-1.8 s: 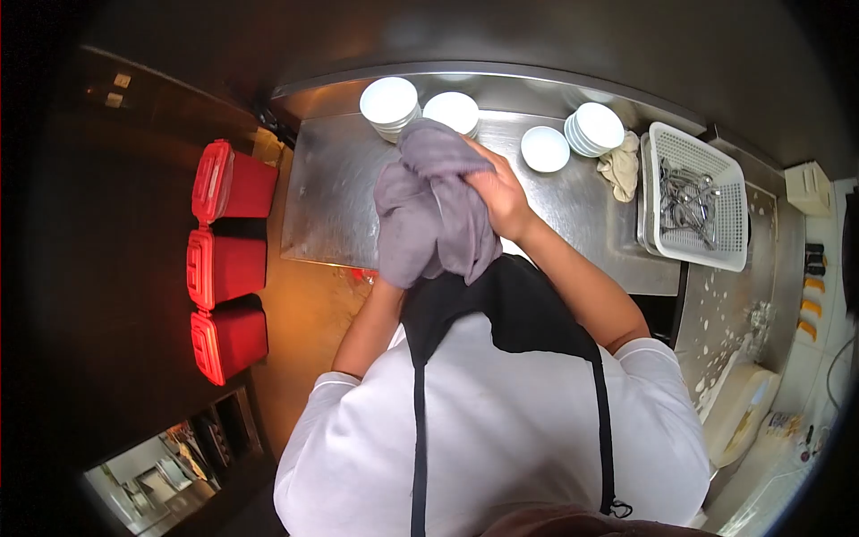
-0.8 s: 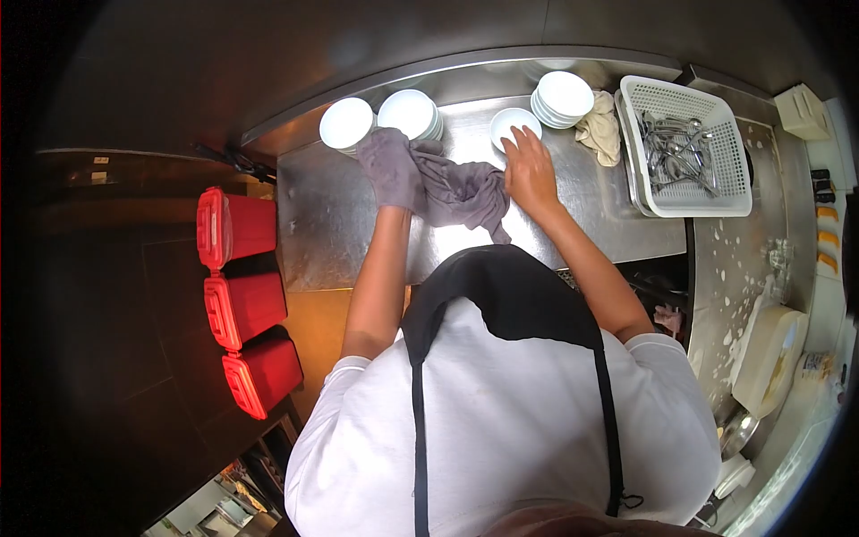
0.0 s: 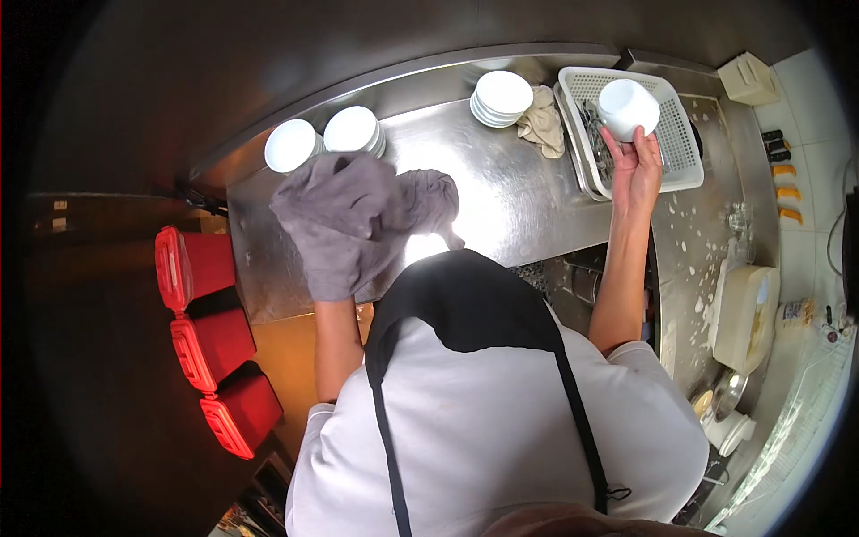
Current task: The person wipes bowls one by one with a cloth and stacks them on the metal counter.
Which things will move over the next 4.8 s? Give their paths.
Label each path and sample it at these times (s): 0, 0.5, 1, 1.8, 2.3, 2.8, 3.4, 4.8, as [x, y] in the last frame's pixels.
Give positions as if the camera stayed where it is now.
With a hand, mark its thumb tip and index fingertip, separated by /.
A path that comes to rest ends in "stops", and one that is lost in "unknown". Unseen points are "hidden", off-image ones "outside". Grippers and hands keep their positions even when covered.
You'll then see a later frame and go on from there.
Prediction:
purple-grey cloth: [356, 215] [349, 273] [265, 298] [351, 260] [328, 258] [301, 239] [344, 231] [312, 236]
small white bowl: [627, 109] [370, 194] [203, 260] [313, 225] [334, 179] [331, 170] [328, 162] [340, 127]
small white bowl: [503, 93] [503, 93] [503, 93] [503, 93] [503, 93] [503, 93] [503, 93] [477, 99]
left hand: [385, 189]/[358, 160] [389, 212]/[352, 157] [220, 272]/[171, 275] [328, 247]/[307, 219] [342, 237]/[331, 210] [328, 238]/[307, 203] [327, 184]/[326, 183] [337, 223]/[298, 196]
right hand: [634, 129]/[628, 119] [402, 228]/[400, 164] [413, 246]/[402, 213] [349, 178]/[304, 190] [319, 211]/[306, 212] [303, 272]/[290, 240] [379, 215]/[380, 221] [486, 92]/[473, 97]

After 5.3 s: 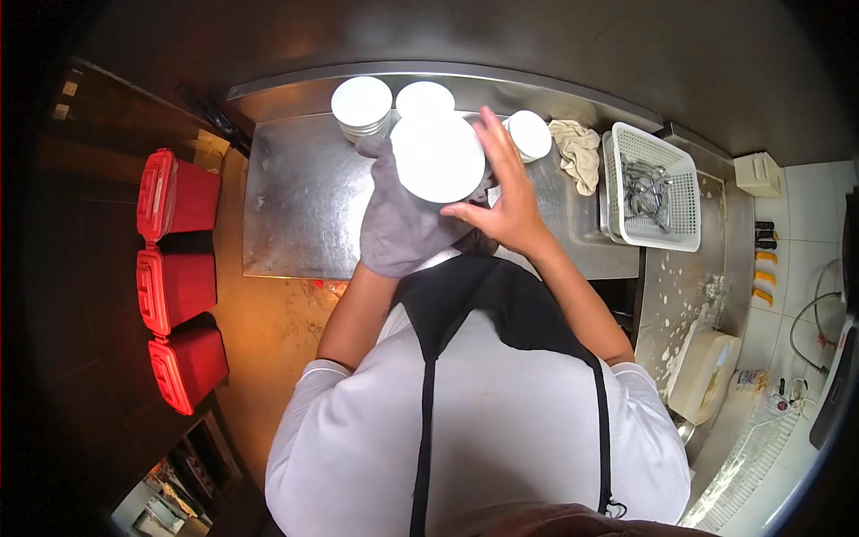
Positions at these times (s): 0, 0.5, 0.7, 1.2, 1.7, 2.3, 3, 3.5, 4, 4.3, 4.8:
purple-grey cloth: [407, 226] [309, 197] [356, 194] [421, 166] [406, 175] [405, 184] [416, 158] [419, 182] [425, 189] [401, 208] [348, 196]
small white bowl: [439, 156] [255, 130] [353, 119] [386, 134] [398, 118] [409, 104] [426, 93] stops
small white bowl: [529, 134] [529, 134] [529, 134] [529, 134] [529, 134] [529, 134] [529, 134] [531, 126] [468, 142] [409, 135] [326, 130]
left hand: [470, 197]/[430, 127] [240, 164]/[230, 138] [339, 147]/[340, 115] [403, 165]/[381, 123] [441, 176]/[427, 137] [392, 120]/[389, 120] [406, 119]/[399, 112] [436, 176]/[425, 155] [475, 183]/[465, 137] [427, 145]/[413, 108] [296, 141]/[287, 121]
right hand: [447, 205]/[463, 144] [464, 225]/[463, 194] [390, 192]/[384, 154] [496, 91]/[444, 88] [429, 187]/[413, 145] [452, 185]/[442, 188] [524, 155]/[531, 138] [546, 139]/[539, 139] [490, 176]/[490, 157] [444, 213]/[462, 156] [448, 214]/[430, 151]

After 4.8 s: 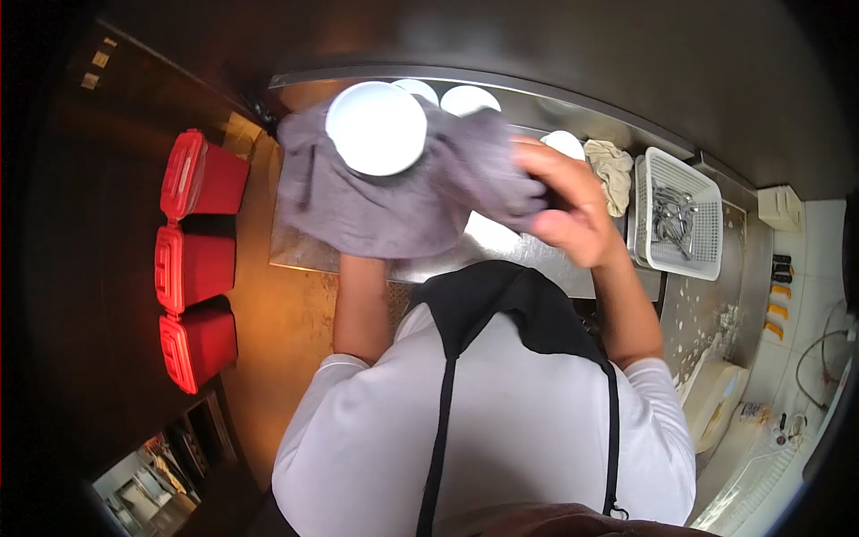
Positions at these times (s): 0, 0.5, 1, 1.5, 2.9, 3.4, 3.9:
purple-grey cloth: [403, 199] [450, 194] [452, 192] [473, 183] [458, 160] [453, 184] [450, 217]
small white bowl: [377, 129] [443, 138] [471, 142] hidden [409, 96] stops
small white bowl: [564, 146] [564, 146] [564, 146] [564, 146] [564, 146] [584, 138] [435, 147]
left hand: [349, 137]/[339, 116] [460, 177]/[444, 136] [465, 196]/[470, 173] [497, 177]/[490, 152] [448, 137]/[450, 108] [474, 179]/[464, 153] [428, 169]/[411, 116]
right hand: [504, 227]/[494, 165] [481, 139]/[464, 142] [475, 166]/[459, 157] [494, 212]/[507, 164] [564, 177]/[565, 173] [597, 157]/[588, 153] [477, 234]/[482, 194]

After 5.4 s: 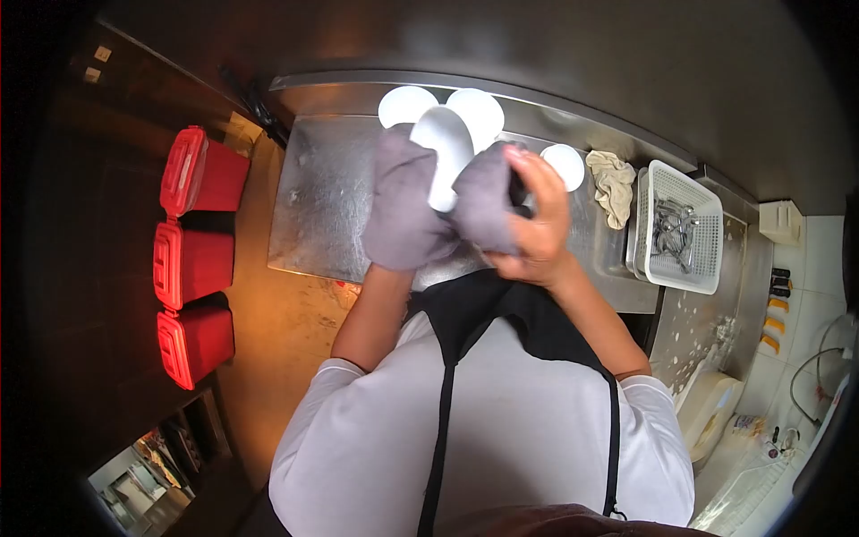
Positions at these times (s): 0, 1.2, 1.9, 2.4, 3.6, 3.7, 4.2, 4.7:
purple-grey cloth: [436, 219] [407, 194] [411, 209] [386, 220] [344, 190] [330, 206] [382, 186] [410, 187]
small white bowl: [442, 154] [411, 106] stops
small white bowl: [562, 166] [562, 166] [562, 181] [604, 178] [264, 144] [301, 140] [387, 141] [430, 144]
left hand: [466, 186]/[452, 156] [384, 115]/[374, 103] [361, 152]/[395, 164] [331, 160]/[390, 153] [280, 166]/[266, 138] [294, 162]/[279, 135] [416, 180]/[397, 145] [448, 183]/[426, 133]
right hand: [484, 233]/[492, 201] [542, 200]/[549, 181] [547, 207]/[552, 210] [621, 199]/[617, 193] [486, 257]/[484, 242] [485, 249]/[481, 224] [412, 178]/[414, 174] [442, 166]/[428, 162]

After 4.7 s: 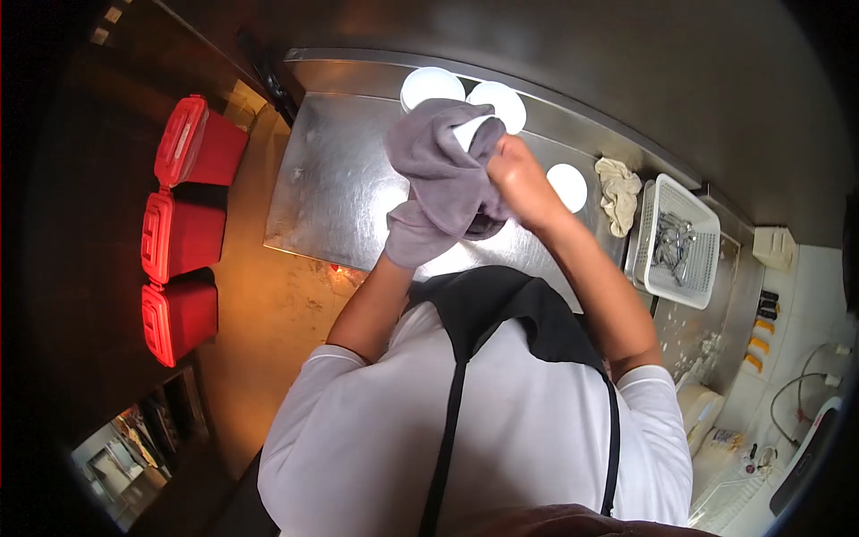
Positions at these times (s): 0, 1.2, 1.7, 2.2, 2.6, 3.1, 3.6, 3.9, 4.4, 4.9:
purple-grey cloth: [440, 175] [449, 194] [396, 177] [411, 167] [414, 172] [475, 197] [393, 184] [392, 223] [437, 207] [433, 203]
small white bowl: [471, 133] hidden [411, 89] [436, 86] stops
small white bowl: [565, 188] [565, 188] [565, 188] [568, 186] [595, 214] [584, 183] [331, 111] [365, 142] [433, 116] [458, 125]
left hand: [481, 175]/[464, 122] [467, 192]/[455, 157] [407, 128]/[391, 108] [406, 104]/[400, 95] [428, 103]/[421, 97] [544, 198]/[531, 158] [315, 142]/[294, 93] [327, 155]/[302, 103] [452, 152]/[436, 104] [444, 173]/[456, 143]
right hand: [476, 157]/[460, 151] [481, 187]/[473, 160] [461, 210]/[450, 207] [559, 215]/[560, 205] [610, 232]/[606, 227] [592, 239]/[593, 226] [472, 255]/[471, 221] [516, 246]/[516, 191] [470, 125]/[445, 113] [467, 202]/[446, 171]

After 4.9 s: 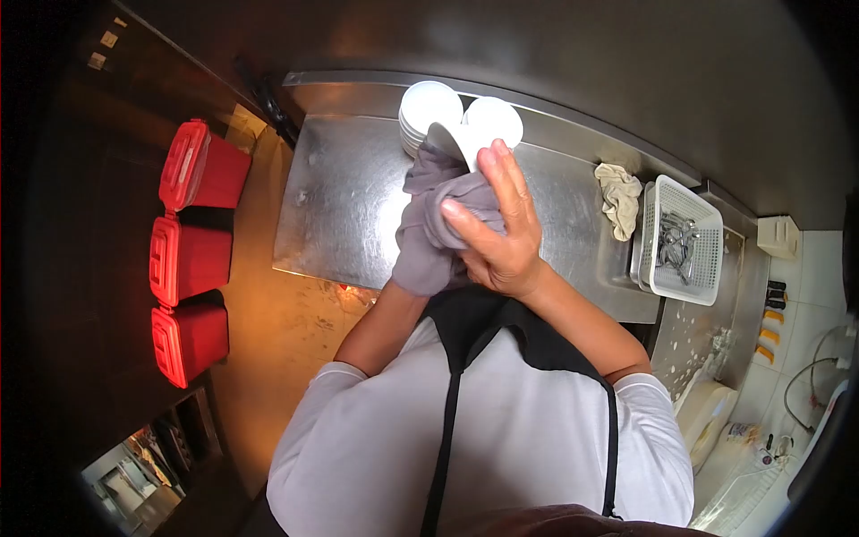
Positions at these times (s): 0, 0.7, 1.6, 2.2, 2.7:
purple-grey cloth: [436, 222] [455, 244] [460, 176] [524, 221] [524, 221]
small white bowl: [456, 145] [426, 184] [497, 123] stops
left hand: [445, 192]/[456, 162] [433, 184]/[447, 171] [483, 122]/[467, 121] [426, 180]/[414, 162] [410, 119]/[411, 117]
right hand: [469, 221]/[447, 194] [502, 174]/[485, 155] [501, 209]/[495, 209] [588, 192]/[602, 173] [499, 125]/[496, 132]

